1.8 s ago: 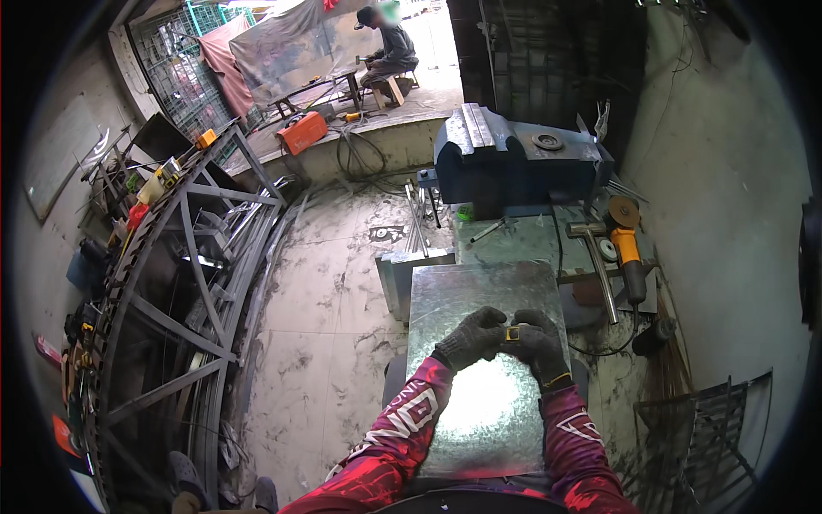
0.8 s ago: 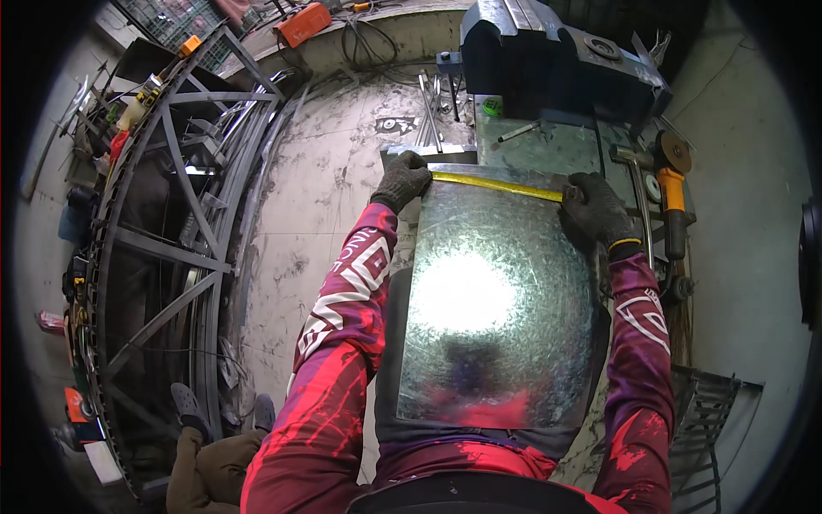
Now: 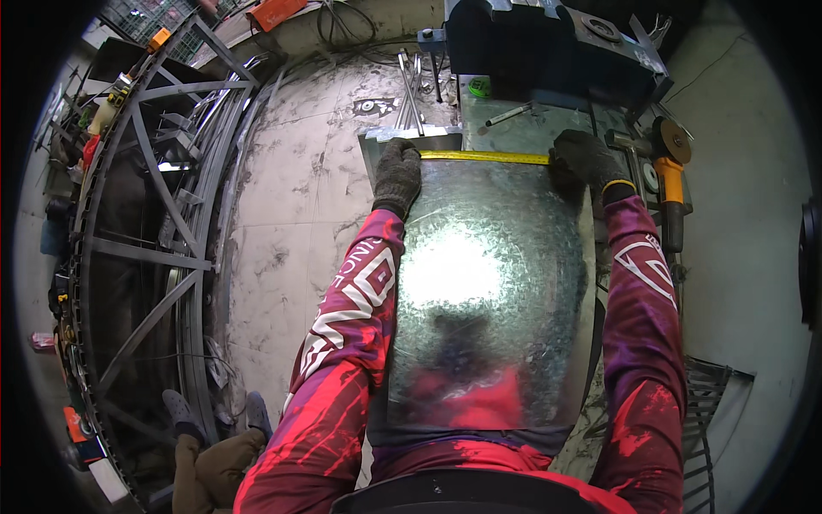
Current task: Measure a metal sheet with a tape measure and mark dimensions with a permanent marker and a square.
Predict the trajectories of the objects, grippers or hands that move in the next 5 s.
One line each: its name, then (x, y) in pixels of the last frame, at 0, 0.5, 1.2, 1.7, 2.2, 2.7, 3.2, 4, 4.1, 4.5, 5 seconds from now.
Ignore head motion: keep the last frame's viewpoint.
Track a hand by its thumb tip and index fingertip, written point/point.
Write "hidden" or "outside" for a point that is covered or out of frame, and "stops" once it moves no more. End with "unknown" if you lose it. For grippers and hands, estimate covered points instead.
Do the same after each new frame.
yellow and black tape measure: (556, 159) (558, 163) (561, 157) (569, 156) (574, 153) (573, 152) (566, 157) (577, 153) (577, 156) (577, 162) (580, 162)
left hand: (413, 149)/(412, 146) (415, 149)/(413, 145) (420, 148)/(418, 138) (416, 147)/(411, 142) (416, 152)/(416, 147) (417, 150)/(416, 148) (425, 145)/(425, 133) (434, 151)/(433, 155) stops
right hand: (562, 146)/(559, 145) (561, 145)/(560, 145) (561, 150)/(573, 128) (559, 156)/(584, 135) (559, 154)/(587, 137) (555, 154)/(583, 134) (552, 184)/(579, 149) (560, 164)/(599, 138) (559, 162)/(597, 142) (563, 163)/(601, 149) (566, 163)/(605, 148)

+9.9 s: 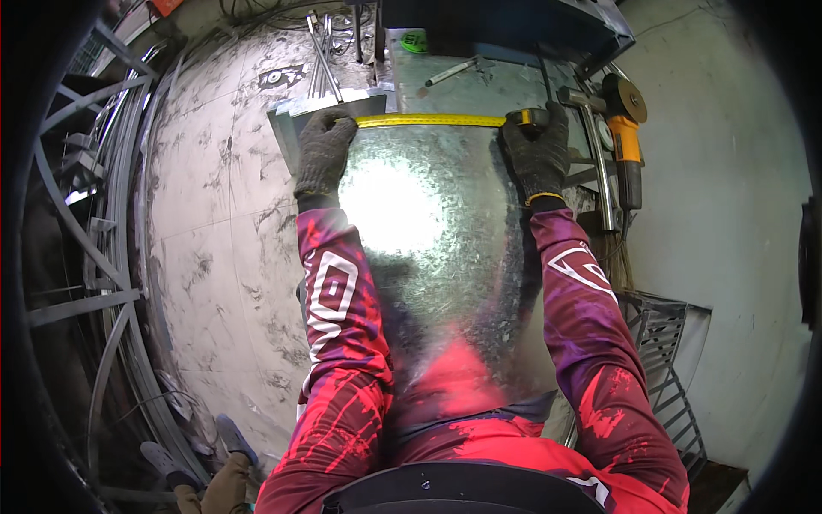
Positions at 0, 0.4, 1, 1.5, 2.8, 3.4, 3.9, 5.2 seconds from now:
yellow and black tape measure: (529, 118) (527, 118) (527, 125) (548, 217) (546, 217) (545, 217) (529, 214) (507, 147)
white permanent marker: (451, 72) (451, 72) (451, 72) (451, 72) (451, 72) (451, 72) (451, 72) (465, 46)
left hand: (351, 121)/(349, 118) (348, 123)/(346, 120) (345, 126)/(343, 117) (349, 230)/(351, 219) (375, 221)/(349, 222) (373, 224)/(352, 224) (360, 223)/(345, 223) (356, 138)/(339, 122)
right hand: (508, 124)/(550, 105) (508, 122)/(549, 105) (510, 130)/(549, 109) (526, 212)/(563, 195) (524, 218)/(564, 196) (522, 217)/(562, 196) (513, 219)/(550, 197) (454, 69)/(462, 56)

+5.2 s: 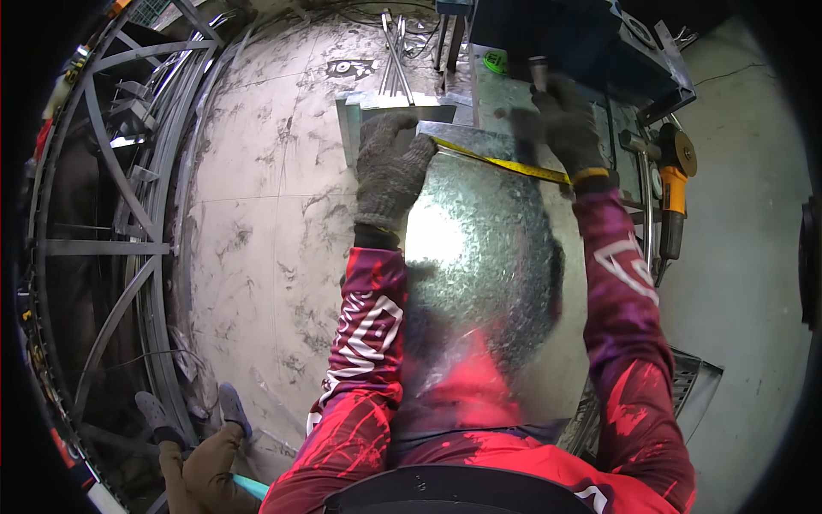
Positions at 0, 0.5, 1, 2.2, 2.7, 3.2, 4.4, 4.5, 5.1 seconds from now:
yellow and black tape measure: (565, 179) (597, 185) (597, 185) (597, 185) (597, 185) (585, 177) (594, 166) stops
white permanent marker: (539, 77) (584, 313) (576, 356) hidden (587, 333) (623, 256) (601, 177) stops
left hand: (429, 145)/(415, 127) (545, 328)/(556, 297) (506, 376)/(502, 370) (512, 370)/(515, 362) (451, 234)/(447, 238) (427, 154)/(421, 145) (424, 132)/(425, 122) (424, 132)/(426, 123) (423, 126)/(424, 126)
right hand: (526, 96)/(534, 86) (555, 322)/(552, 312) (561, 357)/(577, 335) (513, 353)/(518, 340) (562, 337)/(575, 332) (594, 256)/(614, 235) (580, 159)/(613, 151) stops

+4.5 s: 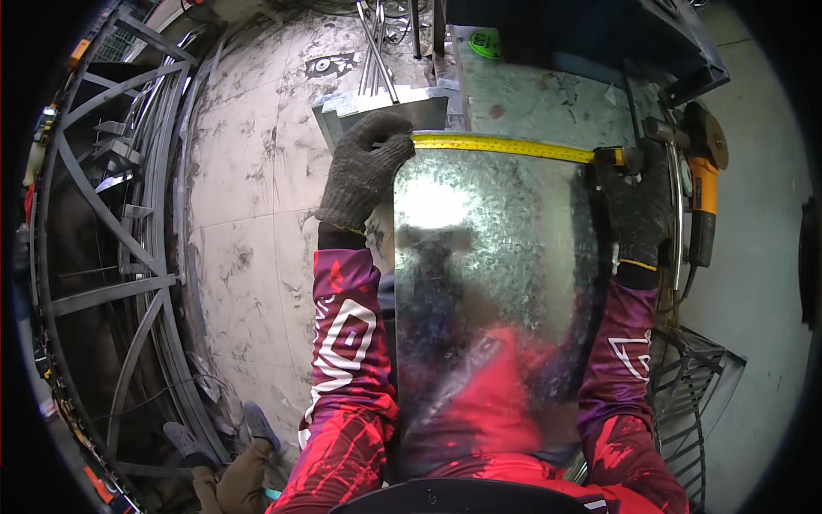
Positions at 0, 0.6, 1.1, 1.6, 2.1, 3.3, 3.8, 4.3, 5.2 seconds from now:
yellow and black tape measure: (619, 158) (624, 158) (618, 157) (608, 160) (637, 163) (628, 162) stops
white permanent marker: (631, 179) (637, 181) (632, 181) (651, 171) (563, 128) (560, 155) (535, 150) (547, 160) (543, 167)
left hand: (410, 141)/(412, 127) (408, 131)/(410, 132) (409, 135)/(410, 135) (418, 133)/(418, 134) (428, 134)/(428, 130) stops
right hand: (604, 156)/(642, 141) (603, 157)/(641, 142) (600, 158)/(643, 141) (712, 161)/(663, 104) (583, 104)/(525, 101) (502, 140)/(506, 130) (485, 141)/(495, 130) (479, 145)/(489, 138) (475, 162)/(478, 151)

